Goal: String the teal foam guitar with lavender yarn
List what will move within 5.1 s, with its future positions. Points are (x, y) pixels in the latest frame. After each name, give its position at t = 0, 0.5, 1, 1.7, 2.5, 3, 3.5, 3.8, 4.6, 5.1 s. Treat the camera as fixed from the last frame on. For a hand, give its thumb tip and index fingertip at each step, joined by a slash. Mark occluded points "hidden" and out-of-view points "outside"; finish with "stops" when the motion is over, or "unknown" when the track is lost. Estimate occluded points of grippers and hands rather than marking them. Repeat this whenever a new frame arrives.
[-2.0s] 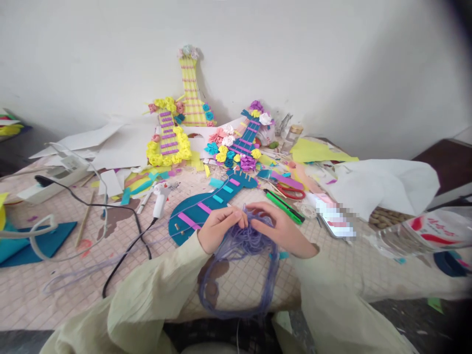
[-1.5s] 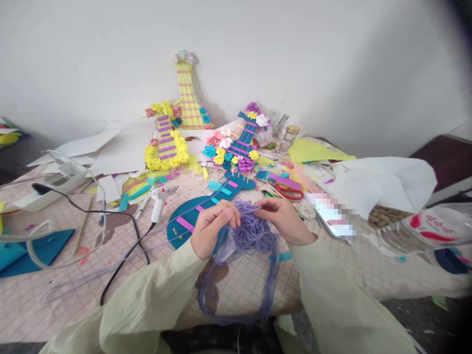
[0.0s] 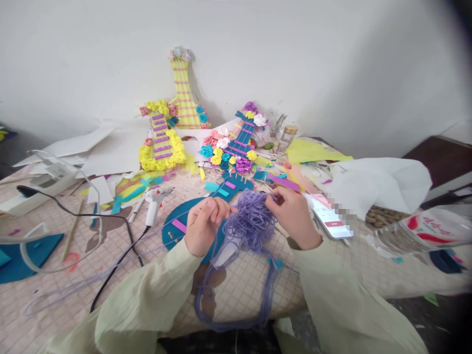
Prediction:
lavender yarn bundle: (251, 219) (246, 230) (246, 218) (271, 211) (254, 223) (255, 221) (255, 223) (254, 224) (255, 234) (255, 237)
long lavender yarn strand: (220, 231) (218, 239) (214, 233) (198, 243) (220, 258) (219, 263) (219, 258) (219, 259) stops
left hand: (216, 200)/(214, 223) (229, 204)/(227, 225) (221, 203)/(219, 223) (203, 212)/(200, 234) (235, 231)/(225, 248) (248, 215)/(249, 222) (241, 215)/(239, 219) (240, 221)/(237, 228) (246, 220)/(247, 223) (244, 218)/(242, 224)
right hand: (269, 197)/(270, 203) (254, 205)/(247, 200) (253, 196)/(250, 197) (302, 185)/(303, 185) (256, 218)/(254, 208) (261, 215)/(256, 201) (266, 211)/(258, 199) (267, 207)/(263, 204) (253, 222)/(251, 211) (254, 217)/(249, 208)

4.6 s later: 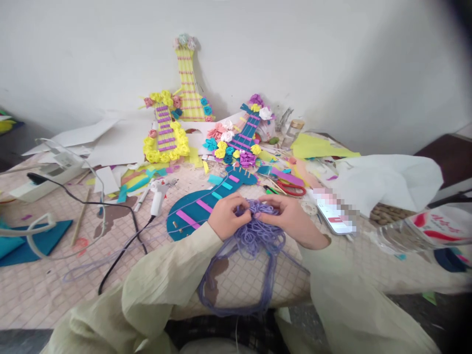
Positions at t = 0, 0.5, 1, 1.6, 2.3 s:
lavender yarn bundle: (258, 226) (258, 228) (260, 218) (260, 216) (264, 216)
right hand: (257, 215)/(255, 203) (258, 210)/(252, 201) (264, 208)/(257, 195) (267, 208)/(257, 193) (269, 202)/(259, 196)

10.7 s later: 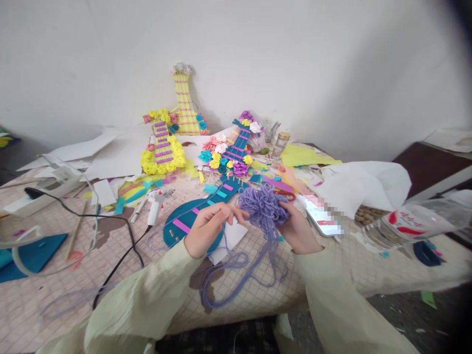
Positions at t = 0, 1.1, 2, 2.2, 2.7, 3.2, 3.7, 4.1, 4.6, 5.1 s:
lavender yarn bundle: (263, 207) (250, 222) (248, 217) (251, 221) (261, 210) (267, 208) (250, 210) (250, 210) (257, 218) (277, 206)
long lavender yarn strand: (225, 231) (232, 244) (233, 255) (233, 254) (234, 231) (234, 226) (238, 231) (237, 235) stops
left hand: (230, 209)/(230, 227) (235, 213)/(239, 212) (236, 216)/(236, 220) (238, 219)/(236, 225) (236, 214)/(234, 221) (233, 215)/(231, 222) (235, 217)/(235, 222) (236, 221)/(236, 227) (236, 223)/(235, 228) (234, 221)/(232, 230)
right hand: (278, 202)/(276, 195) (247, 209)/(244, 203) (239, 215)/(227, 205) (247, 211)/(240, 206) (290, 186)/(290, 185) (326, 163)/(328, 162) (273, 184)/(267, 180) (254, 189)/(253, 193) (253, 207)/(245, 199) (281, 192)/(278, 187)

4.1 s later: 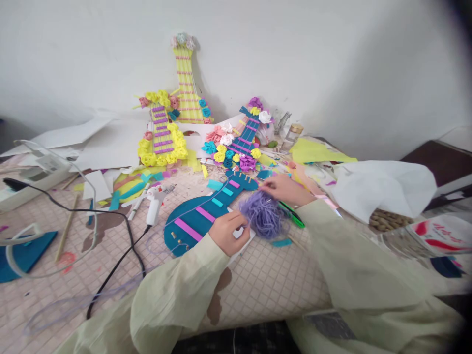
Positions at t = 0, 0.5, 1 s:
lavender yarn bundle: (262, 213) (271, 224) (292, 209)
right hand: (265, 189)/(263, 193) (265, 209)/(255, 199) (296, 193)/(292, 187)

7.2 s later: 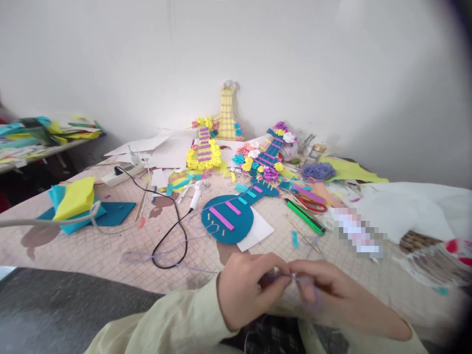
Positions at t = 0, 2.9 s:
long lavender yarn strand: (299, 282) (225, 274)
right hand: (298, 302)/(284, 288) (216, 262)/(212, 254)

